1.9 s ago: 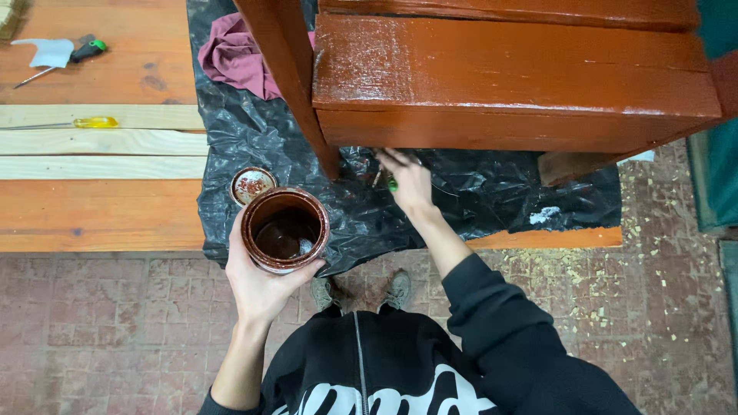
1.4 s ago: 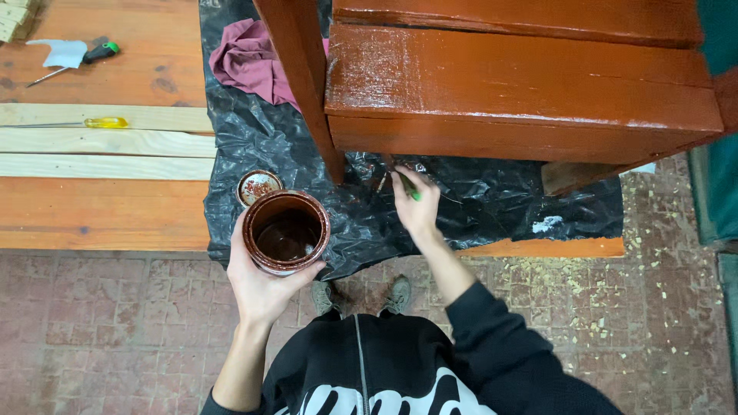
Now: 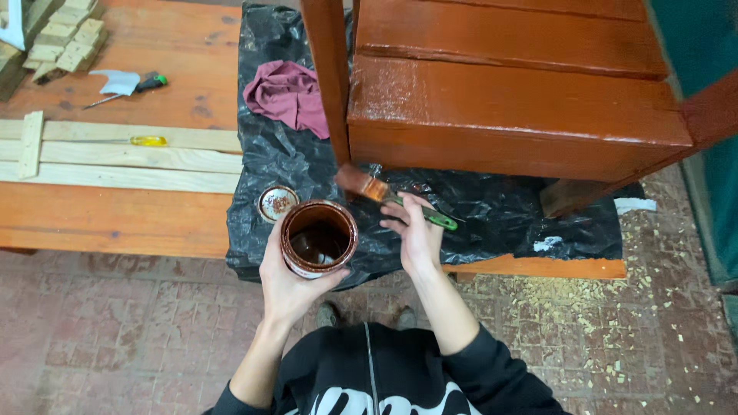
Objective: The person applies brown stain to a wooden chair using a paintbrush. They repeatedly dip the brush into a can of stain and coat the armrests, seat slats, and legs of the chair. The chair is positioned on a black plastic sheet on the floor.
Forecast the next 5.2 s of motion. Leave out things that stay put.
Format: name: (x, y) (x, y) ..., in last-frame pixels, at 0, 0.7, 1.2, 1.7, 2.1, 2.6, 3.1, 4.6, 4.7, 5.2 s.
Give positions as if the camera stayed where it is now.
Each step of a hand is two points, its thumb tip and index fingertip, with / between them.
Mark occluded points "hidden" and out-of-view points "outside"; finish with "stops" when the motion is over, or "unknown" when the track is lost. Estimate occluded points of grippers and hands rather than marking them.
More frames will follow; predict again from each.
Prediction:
open can of brown stain: (318, 239) (343, 220) (329, 222) (302, 227) (294, 228) (295, 214) (275, 207) (268, 187) (273, 188) (282, 195)
green-handled paintbrush: (395, 198) (473, 180) (419, 165) (367, 177) (355, 169) (355, 131) (331, 153) (329, 157) (331, 167) (424, 184)
left hand: (353, 276)/(297, 218) (367, 252)/(320, 192) (354, 253)/(303, 195) (329, 256)/(271, 205) (322, 257)/(263, 204) (319, 248)/(266, 186) (298, 242)/(253, 182) (278, 229)/(252, 157) (278, 229)/(258, 158) (288, 237)/(270, 163)
right hand: (406, 201)/(401, 198) (474, 170)/(474, 168) (422, 160)/(420, 159) (356, 175)/(358, 176) (356, 168)/(356, 167) (357, 124)/(357, 127) (328, 154)/(329, 152) (324, 164)/(324, 156) (331, 172)/(331, 167) (432, 188)/(434, 187)

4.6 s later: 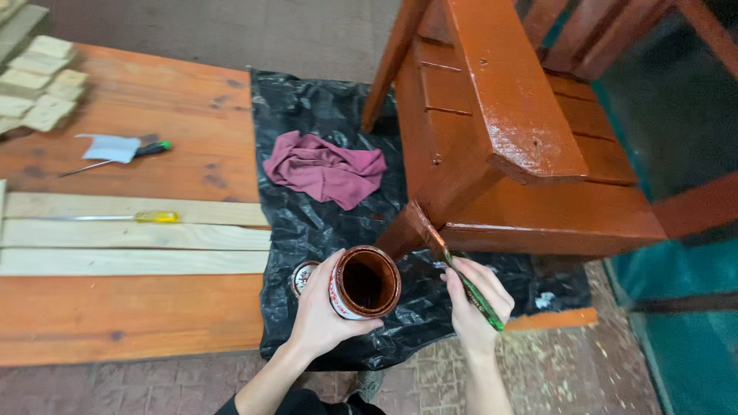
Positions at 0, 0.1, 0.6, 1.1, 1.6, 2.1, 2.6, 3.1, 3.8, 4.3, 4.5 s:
open can of brown stain: (364, 282) (367, 283) (380, 290) (396, 294) (402, 293) (413, 293) (406, 290) (379, 286) (384, 284) (379, 264) (373, 261)
green-handled paintbrush: (452, 264) (455, 274) (514, 279) (519, 276) (505, 284) (499, 279) (502, 286) (474, 277) (489, 282) (498, 273) (496, 253)
left hand: (379, 326)/(344, 252) (378, 325)/(347, 251) (391, 334)/(363, 258) (406, 338)/(379, 262) (412, 336)/(387, 260) (420, 336)/(401, 260) (416, 330)/(394, 256) (392, 328)/(361, 257) (394, 329)/(367, 252) (386, 309)/(363, 230) (382, 306)/(358, 226)
right hand: (447, 270)/(448, 263) (455, 277)/(455, 274) (525, 283)/(524, 281) (528, 275)/(522, 272) (516, 284)/(508, 280) (512, 286)/(505, 278) (510, 285)/(503, 278) (474, 286)/(474, 280) (485, 280)/(475, 280) (500, 284)/(505, 277) (487, 256)/(489, 252)

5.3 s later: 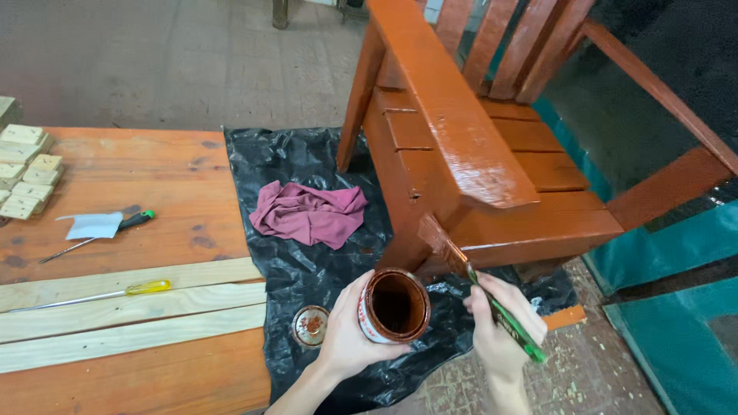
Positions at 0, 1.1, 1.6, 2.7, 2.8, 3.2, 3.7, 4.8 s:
open can of brown stain: (393, 305) (653, 332) (686, 288) (642, 325) (626, 314) (584, 290) (580, 295) (560, 321)
green-handled paintbrush: (476, 282) (706, 335) (682, 275) (701, 303) (693, 297) (661, 302) (632, 288) (572, 301)
left hand: (406, 350)/(373, 274) (684, 369)/(633, 298) (714, 326)/(653, 256) (675, 350)/(611, 302) (656, 340)/(598, 289) (604, 314)/(559, 263) (594, 312)/(561, 270) (578, 343)/(547, 301)
right hand: (476, 291)/(474, 288) (715, 346)/(706, 336) (699, 288)/(680, 275) (715, 318)/(695, 295) (703, 306)/(687, 287) (660, 295)/(662, 302) (634, 284)/(627, 277) (573, 305)/(563, 301)

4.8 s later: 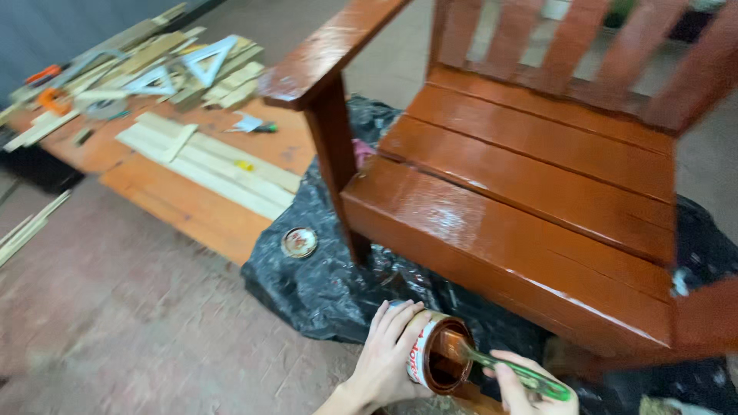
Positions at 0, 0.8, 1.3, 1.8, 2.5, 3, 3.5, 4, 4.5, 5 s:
open can of brown stain: (436, 352) (324, 273) (337, 265) (334, 263) (364, 286) (376, 305) (430, 341) (468, 348) (427, 209) hidden
green-handled paintbrush: (490, 362) (379, 291) (388, 276) (376, 257) (477, 328) (496, 333) outside outside (543, 176) (533, 65)
left hand: (444, 395)/(432, 319) (333, 307)/(310, 237) (340, 302)/(324, 232) (341, 300)/(324, 236) (363, 324)/(363, 253) (374, 346)/(384, 272) (446, 386)/(420, 298) (491, 408)/(448, 297) (443, 248)/(396, 158) unknown
right hand: (486, 365)/(481, 354) (365, 289)/(370, 287) (391, 284)/(394, 270) (370, 260)/(371, 250) (478, 323)/(477, 313) (496, 336)/(496, 322) outside/(636, 398) outside/(673, 396) (548, 183)/(547, 165) (522, 68)/(522, 60)

